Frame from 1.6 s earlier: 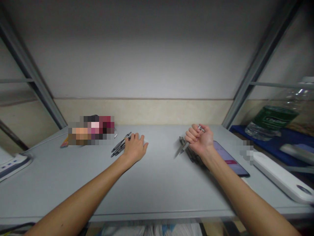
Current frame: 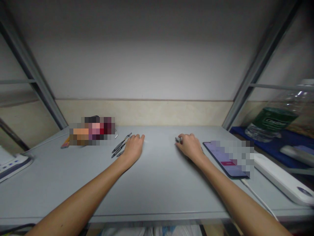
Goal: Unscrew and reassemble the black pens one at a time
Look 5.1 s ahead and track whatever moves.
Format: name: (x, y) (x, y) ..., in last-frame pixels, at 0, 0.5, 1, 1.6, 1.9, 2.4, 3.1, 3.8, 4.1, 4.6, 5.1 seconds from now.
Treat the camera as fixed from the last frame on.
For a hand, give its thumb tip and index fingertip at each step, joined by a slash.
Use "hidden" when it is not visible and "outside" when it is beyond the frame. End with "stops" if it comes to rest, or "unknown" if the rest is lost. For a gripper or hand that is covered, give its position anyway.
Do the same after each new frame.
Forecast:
black retractable pen: (128, 147) (138, 146) (151, 145) (159, 141) (160, 143) (162, 144) (164, 137) stops
left hand: (137, 143)/(143, 140) (146, 142)/(151, 141) (159, 147)/(162, 146) (157, 144)/(157, 142) (159, 145)/(157, 143) (157, 144)/(153, 147) (149, 136)/(151, 142) (150, 133)/(149, 136) stops
right hand: (178, 143)/(179, 138) (181, 143)/(180, 141) (163, 144)/(166, 152) (168, 140)/(168, 146) (167, 141)/(169, 150) (165, 146)/(166, 150) (170, 138)/(168, 135) (171, 135)/(170, 138) (170, 139)/(170, 139) (171, 136)/(170, 138) (172, 135)/(171, 140)

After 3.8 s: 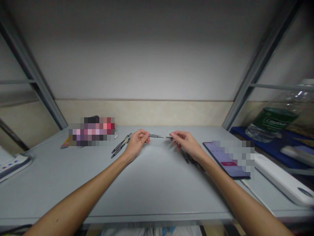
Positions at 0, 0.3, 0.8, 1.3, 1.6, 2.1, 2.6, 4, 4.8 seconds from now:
black retractable pen: (163, 137) (163, 137) (163, 136) (163, 137) (163, 136) (164, 132) (163, 130) (163, 136) (163, 137)
right hand: (171, 135)/(170, 138) (170, 139)/(170, 139) (171, 136)/(170, 139) (172, 135)/(171, 140) (173, 134)/(172, 137) (176, 133)/(176, 130) (179, 130)/(179, 128) (174, 133)/(172, 136) (171, 136)/(172, 143)

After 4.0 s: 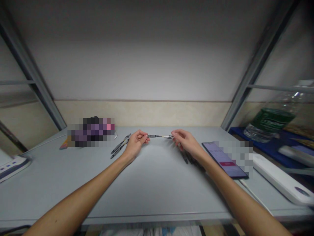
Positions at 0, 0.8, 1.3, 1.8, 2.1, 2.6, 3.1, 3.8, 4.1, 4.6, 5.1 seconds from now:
black retractable pen: (162, 136) (162, 138) (162, 137) (163, 137) (165, 140) (163, 140) (164, 138) (189, 145) stops
left hand: (149, 136)/(148, 136) (149, 136)/(147, 137) (148, 136)/(146, 138) (150, 137)/(148, 139) (150, 139)/(149, 141) (152, 140)/(151, 147) (153, 142)/(155, 144) (147, 141)/(144, 137) (141, 141)/(136, 137) (131, 143)/(134, 140) (131, 143)/(135, 138)
right hand: (173, 133)/(171, 137) (170, 137)/(171, 143) (170, 138)/(169, 139) (170, 137)/(169, 137) (171, 139)/(176, 144) (170, 138)/(172, 142) (173, 135)/(174, 139) (199, 123)/(198, 134) (200, 124)/(200, 134) (201, 126)/(202, 134) (201, 123)/(199, 131)

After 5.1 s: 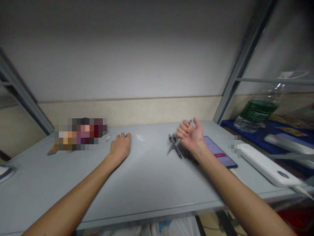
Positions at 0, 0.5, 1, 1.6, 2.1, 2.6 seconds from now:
black retractable pen: (179, 139) (165, 142) (168, 144) hidden hidden hidden
black retractable pen: (118, 147) (121, 147) (120, 147) (120, 147) (129, 143) (146, 145)
left hand: (124, 143)/(128, 137) (128, 141)/(127, 139) (129, 140)/(126, 139) (129, 140)/(126, 140) (138, 140)/(135, 139) (153, 148)/(151, 145)
right hand: (192, 118)/(190, 126) (161, 136)/(160, 135) (163, 141)/(165, 133) (168, 140)/(167, 135) (161, 138)/(161, 136) (154, 141)/(159, 149)

